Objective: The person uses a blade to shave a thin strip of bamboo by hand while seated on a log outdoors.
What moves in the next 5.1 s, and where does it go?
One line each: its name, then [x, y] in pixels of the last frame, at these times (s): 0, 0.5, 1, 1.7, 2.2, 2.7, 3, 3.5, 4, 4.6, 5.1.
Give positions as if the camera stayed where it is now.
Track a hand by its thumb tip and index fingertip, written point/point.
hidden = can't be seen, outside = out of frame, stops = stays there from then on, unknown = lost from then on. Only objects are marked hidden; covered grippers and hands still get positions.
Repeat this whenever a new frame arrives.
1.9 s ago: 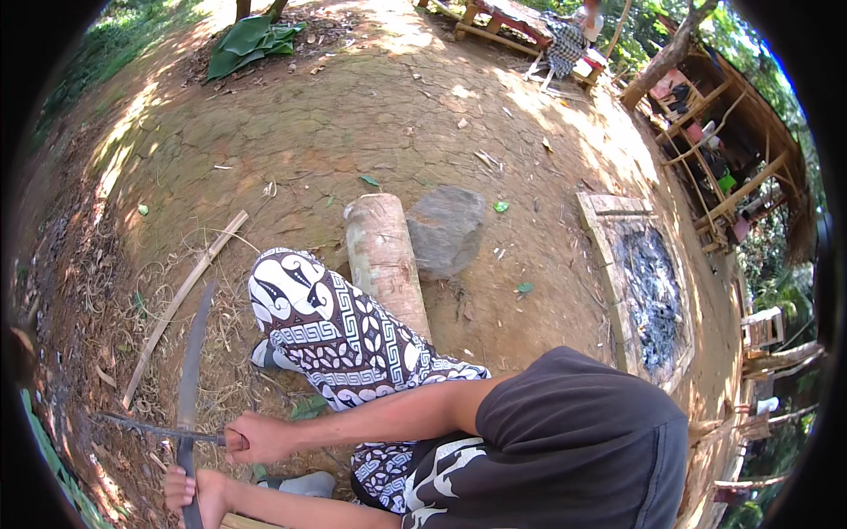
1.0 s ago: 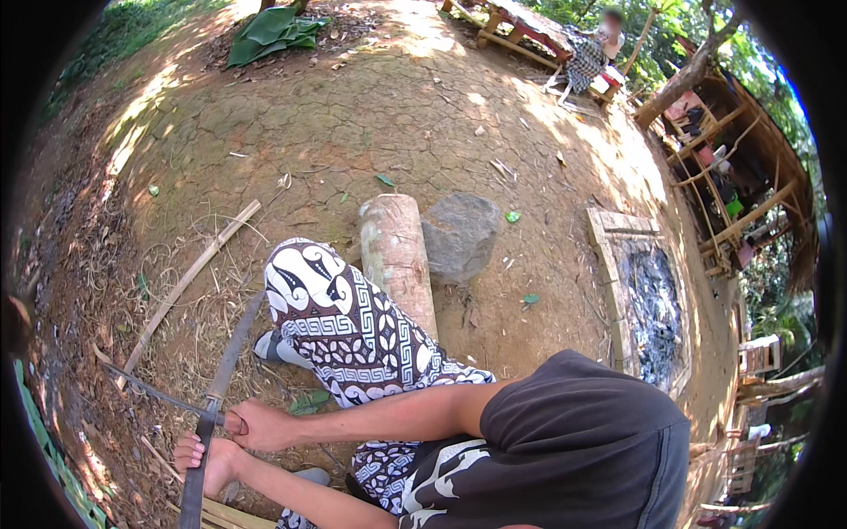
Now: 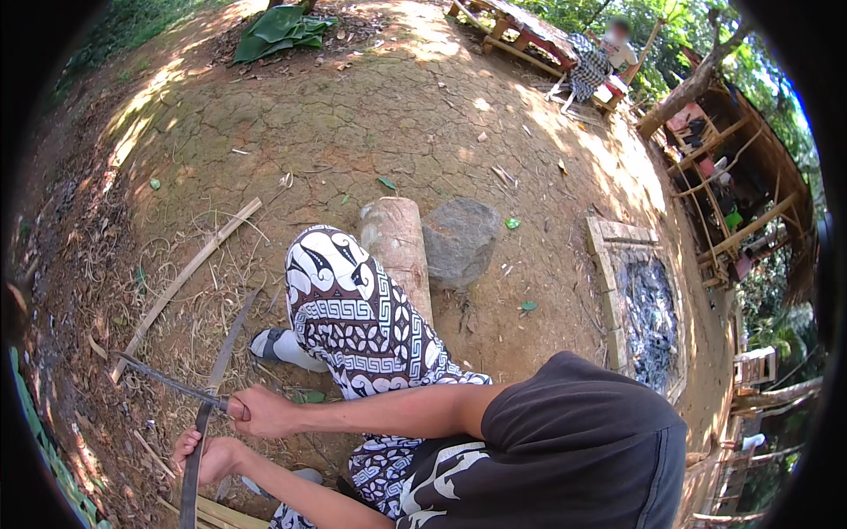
dark bamboo strip: [201, 423] [202, 421] [207, 423] [204, 421] [206, 423] [199, 499] outside outside outside stops
machete with wooden handle: [185, 387] [187, 388] [187, 394] [197, 390] [203, 391] [209, 390] [214, 401] [220, 406] [220, 410] [228, 416] [237, 384]
left hand: [181, 462]/[189, 448] [178, 462]/[188, 446] [186, 459]/[197, 451] [182, 463]/[193, 446] [186, 457]/[198, 450] [185, 476]/[199, 470] [202, 504]/[214, 497] outside/[224, 501] outside/[232, 522] outside outside/[229, 528]
right hand: [239, 425]/[253, 415] [239, 427]/[252, 415] [243, 426]/[253, 416] [250, 413]/[266, 404] [257, 408]/[270, 403] [261, 419]/[273, 412] [260, 424]/[273, 415] [268, 427]/[281, 418] [272, 430]/[283, 421] [276, 423]/[283, 417] [275, 402]/[285, 399]

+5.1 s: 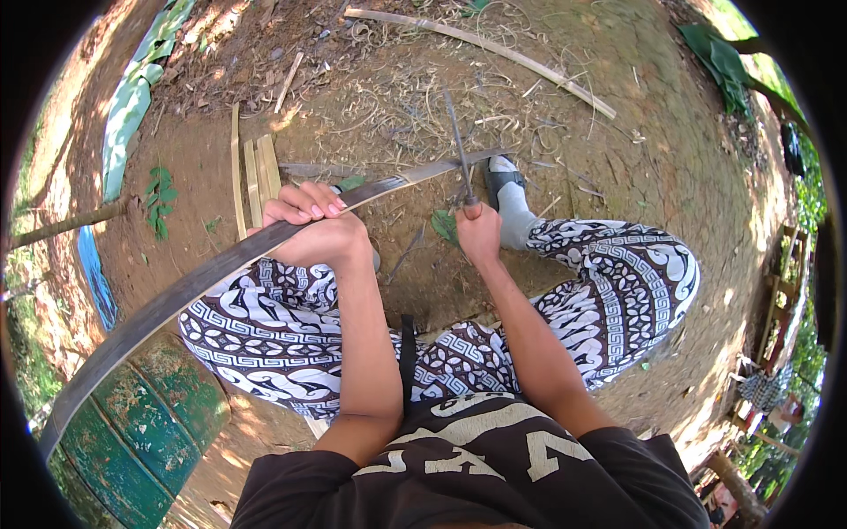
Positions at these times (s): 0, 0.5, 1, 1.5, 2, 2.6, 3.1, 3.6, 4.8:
dark bamboo strip: [275, 235] [291, 224] [317, 205] [283, 224] [273, 225] [265, 215] [263, 221] [267, 223] [229, 263]
machete with wooden handle: [462, 159] [478, 154] [472, 158] [435, 150] [397, 166] [438, 171] [439, 170] [436, 177] [382, 155]
left hand: [240, 234]/[299, 220] [240, 228]/[296, 219] [241, 224]/[290, 222] [183, 265]/[228, 260] [166, 284]/[219, 266] [167, 257]/[205, 253] [173, 256]/[206, 260] [171, 267]/[217, 255] [179, 274]/[238, 263]
right hand: [462, 210]/[468, 218] [472, 206]/[476, 212] [468, 207]/[478, 215] [444, 208]/[451, 213] [410, 217]/[422, 224] [434, 209]/[437, 213] [435, 213]/[439, 216] [430, 221]/[434, 224] [393, 223]/[406, 231]

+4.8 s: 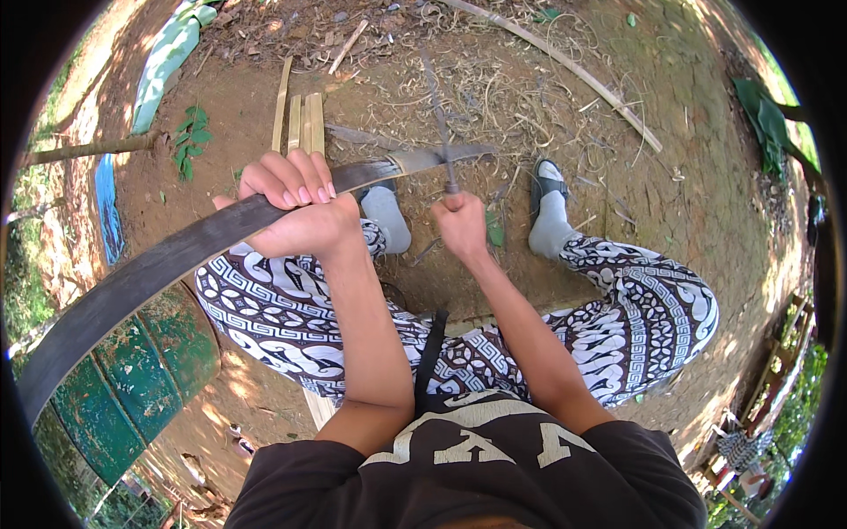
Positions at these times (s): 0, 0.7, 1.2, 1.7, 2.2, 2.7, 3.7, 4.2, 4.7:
dark bamboo strip: [271, 206] [261, 217] [272, 211] [318, 184] [315, 180] [317, 181] [322, 177] [299, 191] [306, 179]
machete with wooden handle: [442, 135] [355, 145] [350, 149] [376, 140] [451, 160] [402, 131] [478, 148] [468, 158] [499, 161]
left hand: [209, 208]/[283, 208] [199, 219]/[261, 222] [196, 217]/[259, 220] [196, 205]/[256, 213] [191, 204]/[249, 210] [196, 203]/[259, 209] [197, 202]/[257, 203] [199, 214]/[233, 222] [194, 201]/[236, 209]
right hand: [440, 206]/[451, 216] [399, 214]/[414, 220] [407, 210]/[419, 213] [426, 203]/[431, 209] [455, 212]/[463, 217] [410, 204]/[423, 211] [467, 203]/[476, 212] [482, 202]/[484, 206] [502, 209]/[500, 214]

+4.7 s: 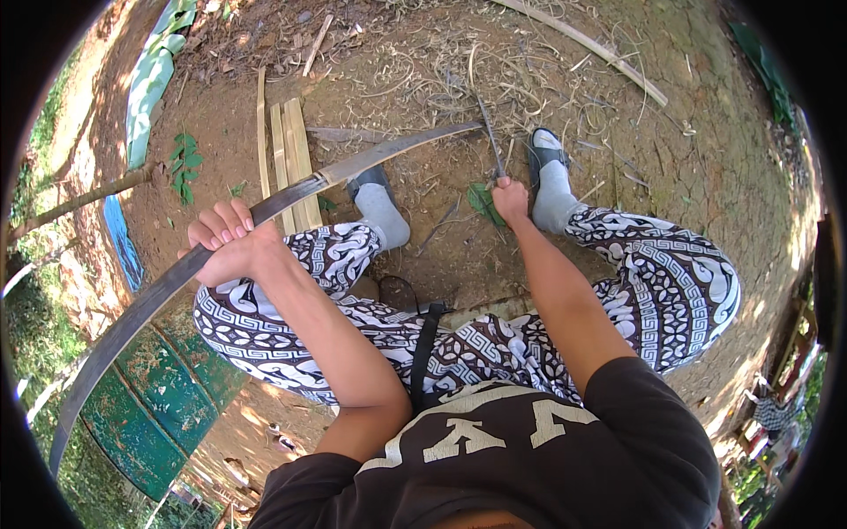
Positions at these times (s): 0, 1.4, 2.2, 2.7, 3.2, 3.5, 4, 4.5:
dark bamboo strip: [275, 204] [275, 252] [244, 279] [258, 281] [263, 269] [258, 258] [272, 242] [301, 230]
machete with wooden handle: [490, 136] [349, 133] [457, 155] [375, 128] [389, 135] [422, 144] [393, 137] [389, 145]
left hand: [177, 248]/[213, 248] [190, 277]/[263, 281] [190, 281]/[256, 280] [191, 289]/[267, 284] [188, 281]/[264, 283] [179, 275]/[256, 277] [179, 272]/[250, 276] [185, 284]/[247, 285]
right hand: [500, 186]/[500, 191] [416, 216]/[431, 222] [465, 208]/[474, 214] [430, 214]/[450, 222] [438, 215]/[455, 223] [446, 217]/[462, 223] [447, 202]/[466, 208] [451, 198]/[461, 205]

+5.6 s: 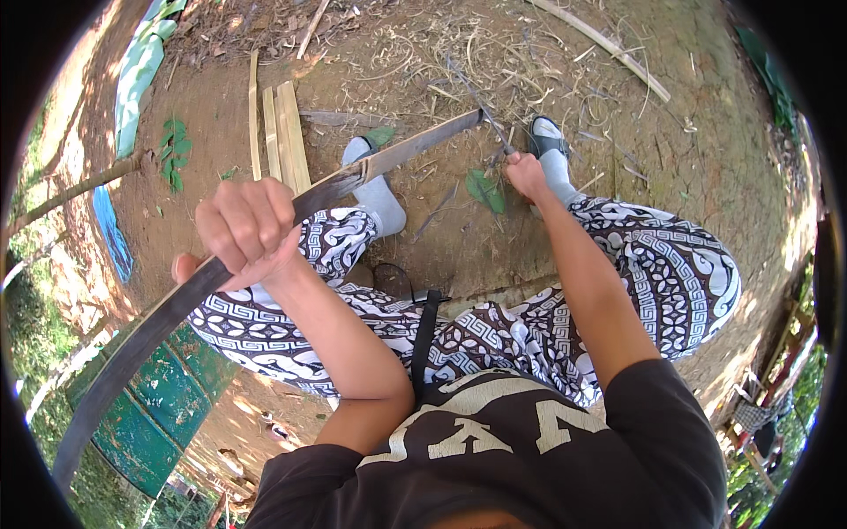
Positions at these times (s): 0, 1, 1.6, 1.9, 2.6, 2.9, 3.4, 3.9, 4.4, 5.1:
dark bamboo strip: [308, 202] [291, 200] [248, 226] [261, 143] outside [402, 27] [524, 85] [337, 177] [227, 240] [212, 236]
machete with wooden handle: [490, 119] [487, 132] [535, 56] [588, 3] hidden [665, 52] [628, 11] outside [530, 15] [412, 70]
left hand: [160, 264]/[234, 262] [155, 272]/[213, 277] [135, 327]/[191, 315] [173, 227]/[213, 230] outside outside outside [398, 140]/[403, 88] [195, 325]/[201, 310] [163, 395]/[186, 328]
right hand: [510, 155]/[513, 160] [495, 168]/[501, 170] [527, 112]/[536, 122] [547, 60]/[569, 87] [778, 187]/[755, 189] [629, 123]/[613, 152] [519, 95]/[537, 113] [379, 204]/[391, 198] [486, 137]/[520, 183] [416, 182]/[453, 203]

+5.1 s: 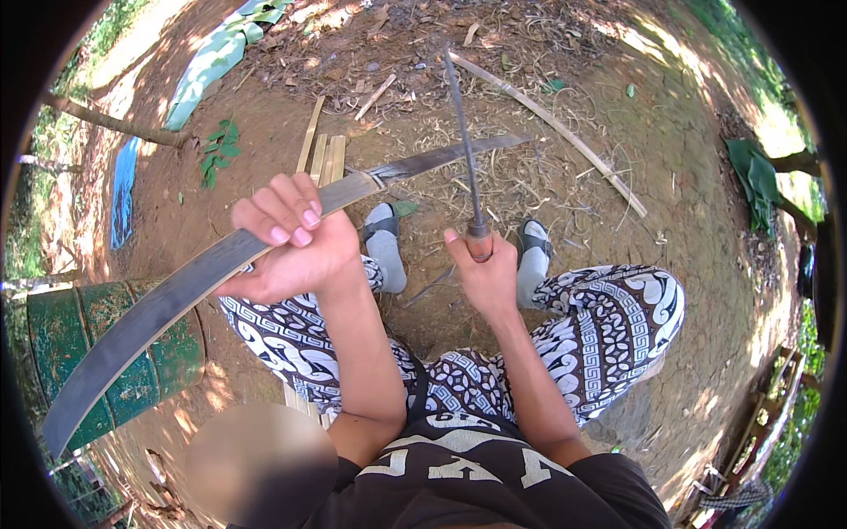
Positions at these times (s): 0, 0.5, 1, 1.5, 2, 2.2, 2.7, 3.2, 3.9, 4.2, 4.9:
dark bamboo strip: [337, 194] [381, 234] [383, 254] [380, 259] [378, 241] [386, 233] [366, 234] [374, 234] [377, 234] [378, 233] [371, 238]
machete with wooden handle: [468, 159] [431, 181] [392, 200] [478, 199] [492, 196] [508, 202] [448, 208] [503, 180] [545, 172] [559, 170] [482, 199]
left hand: [199, 299]/[279, 243] [253, 300]/[335, 277] [266, 331]/[341, 293] [267, 332]/[339, 301] [255, 299]/[329, 291] [257, 294]/[331, 287] [246, 284]/[308, 272] [249, 284]/[312, 278] [244, 280]/[306, 283] [244, 276]/[300, 283] [238, 291]/[310, 295]
right hand: [450, 234]/[468, 258] [432, 261]/[446, 273] [429, 275]/[440, 278] [473, 262]/[480, 273] [489, 249]/[494, 257] [500, 243]/[506, 250] [476, 238]/[482, 240] [509, 232]/[514, 240] [544, 206]/[551, 212] [555, 200]/[560, 204] [514, 236]/[521, 241]

